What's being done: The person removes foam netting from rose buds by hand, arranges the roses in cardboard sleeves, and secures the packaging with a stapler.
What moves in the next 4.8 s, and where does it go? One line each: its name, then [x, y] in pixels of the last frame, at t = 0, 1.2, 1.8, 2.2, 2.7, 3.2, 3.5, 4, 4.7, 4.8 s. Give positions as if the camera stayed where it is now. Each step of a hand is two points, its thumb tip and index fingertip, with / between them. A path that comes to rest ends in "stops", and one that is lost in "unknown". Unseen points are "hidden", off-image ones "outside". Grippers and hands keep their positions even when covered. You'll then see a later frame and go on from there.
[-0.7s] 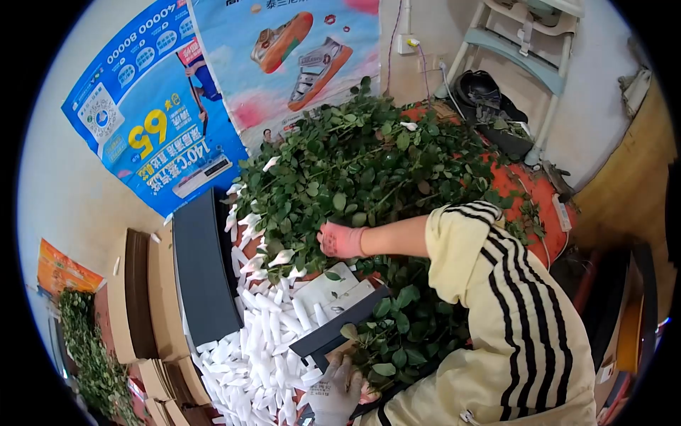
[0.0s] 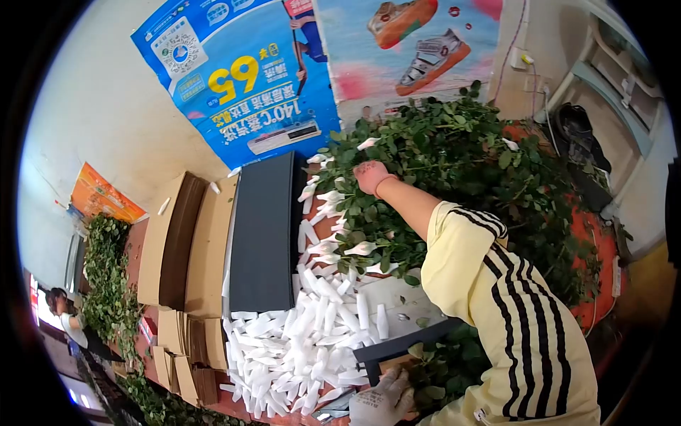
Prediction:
pink rose with leafy stem: hidden [442, 339] [451, 337] [472, 359] [652, 120] [417, 344] [413, 336] [431, 350] [426, 346] [426, 346]
white foam bud net: hidden outside [290, 425] hidden hidden hidden hidden hidden hidden hidden
left hand: [411, 391]/[404, 374] outside/[405, 424] outside/[280, 403] outside [417, 414]/[403, 390] [437, 405]/[411, 381] [435, 405]/[411, 381] [397, 386]/[398, 371] [408, 414]/[404, 396] outside/[411, 415]
right hand: [361, 178]/[360, 175] [469, 363]/[443, 361] [474, 359]/[463, 359] [481, 370]/[475, 380] unknown

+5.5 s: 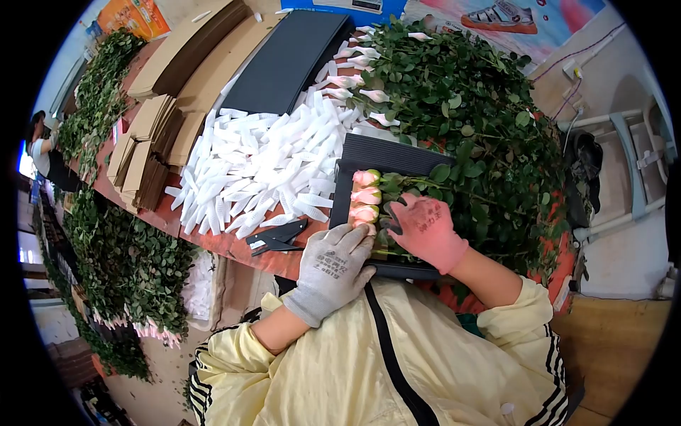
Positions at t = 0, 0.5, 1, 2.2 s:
left hand: [372, 271]/[371, 236] [348, 229]/[347, 210] [349, 199]/[345, 196] [347, 203]/[343, 203]
right hand: [391, 233]/[397, 217] [398, 235]/[399, 212] [387, 283]/[390, 261] [382, 284]/[379, 262]

